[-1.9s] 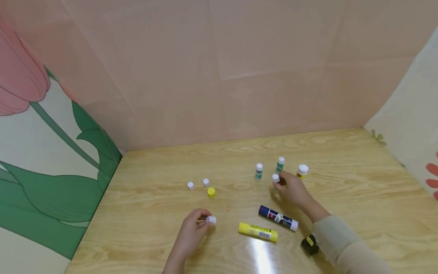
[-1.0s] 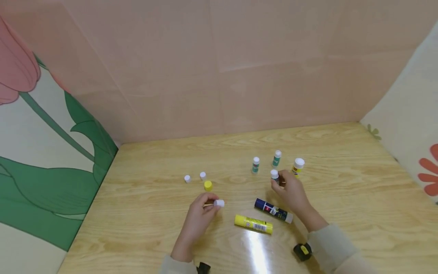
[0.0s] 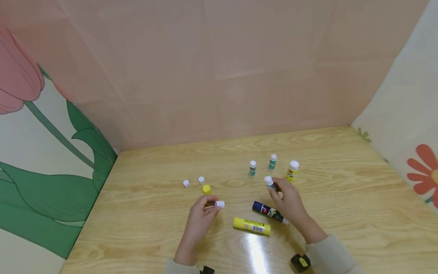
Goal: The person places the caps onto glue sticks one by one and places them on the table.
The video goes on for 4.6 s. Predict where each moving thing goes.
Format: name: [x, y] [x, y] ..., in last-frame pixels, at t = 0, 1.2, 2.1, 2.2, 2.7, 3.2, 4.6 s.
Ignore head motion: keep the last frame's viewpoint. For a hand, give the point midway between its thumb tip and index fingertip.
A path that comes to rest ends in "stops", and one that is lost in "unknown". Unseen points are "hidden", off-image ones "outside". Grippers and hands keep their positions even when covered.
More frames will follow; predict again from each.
white glue stick cap: [220, 204] [223, 204] [223, 205] [223, 205] [224, 205] [226, 205] [231, 209]
small green glue stick: [271, 185] [266, 194] [262, 198] [262, 199] [261, 200] [259, 202] [253, 211]
left hand: [231, 203] [234, 204] [233, 204] [234, 204] [235, 204] [235, 204] [241, 208]
right hand: [280, 186] [273, 194] [268, 198] [268, 198] [266, 200] [265, 204] [258, 212]

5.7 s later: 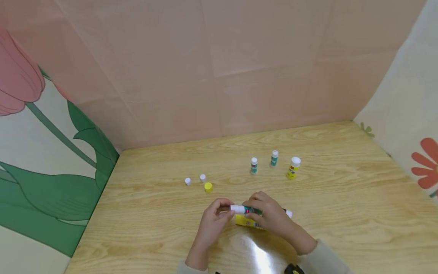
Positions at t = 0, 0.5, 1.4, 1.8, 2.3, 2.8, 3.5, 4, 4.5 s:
white glue stick cap: [235, 209] [236, 210] [237, 212] [237, 212] [238, 213] [237, 211] [238, 208] [251, 197] [260, 195]
small green glue stick: [250, 210] [250, 212] [250, 213] [250, 213] [250, 214] [249, 212] [250, 210] [262, 202] [272, 200]
left hand: [245, 208] [246, 210] [247, 211] [247, 212] [249, 212] [247, 210] [245, 209] [240, 207] [231, 207]
right hand: [256, 212] [255, 213] [255, 214] [254, 215] [254, 215] [254, 213] [257, 210] [268, 202] [277, 199]

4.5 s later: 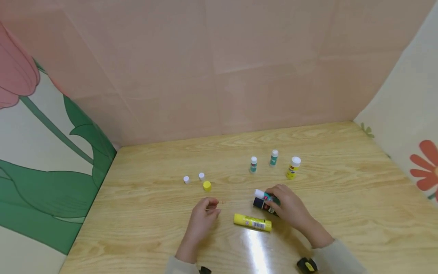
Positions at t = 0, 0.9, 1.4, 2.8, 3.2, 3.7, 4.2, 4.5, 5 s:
white glue stick cap: [259, 194] [272, 192] [275, 194] [275, 199] stops
small green glue stick: [271, 199] [282, 198] [286, 199] [284, 204] [284, 204] [284, 204] [284, 205] [285, 204] [289, 208]
yellow glue stick cap: [207, 186] [207, 186] [207, 186] [207, 186] [209, 185] [210, 187] [212, 190] [211, 194] [211, 199]
left hand: [230, 206] [224, 204] [220, 200] [222, 190] [223, 188] [224, 186] [225, 191] [222, 196] [224, 198]
right hand: [277, 199] [288, 198] [293, 200] [293, 206] [293, 206] [293, 206] [295, 204] [297, 205] [298, 199]

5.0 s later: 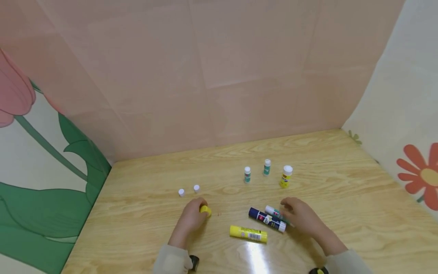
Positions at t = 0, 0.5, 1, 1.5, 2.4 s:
right hand: [292, 207] [295, 200] [296, 193] [300, 188] [301, 179]

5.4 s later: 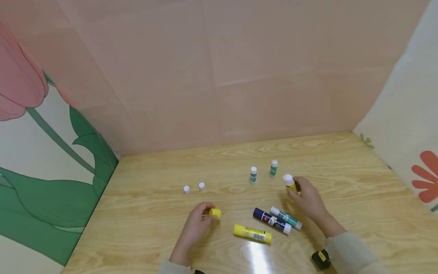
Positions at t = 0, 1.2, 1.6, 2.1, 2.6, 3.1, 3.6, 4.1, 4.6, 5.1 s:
yellow glue stick cap: [216, 213] [220, 211] [222, 211] [223, 210] [225, 210] [227, 209] [228, 210] [229, 210] [230, 211] [232, 212]
yellow glue stick with white tip: [291, 185] [281, 192] [279, 195] [277, 197] [274, 199] [273, 202] [271, 204] [269, 205] [267, 208] [266, 210]
left hand: [227, 211] [232, 209] [233, 209] [235, 209] [236, 209] [238, 208] [239, 209] [239, 209] [241, 211] [242, 211]
right hand: [301, 184] [288, 193] [286, 195] [285, 198] [283, 200] [280, 202] [278, 205] [276, 207] [275, 209] [273, 211]

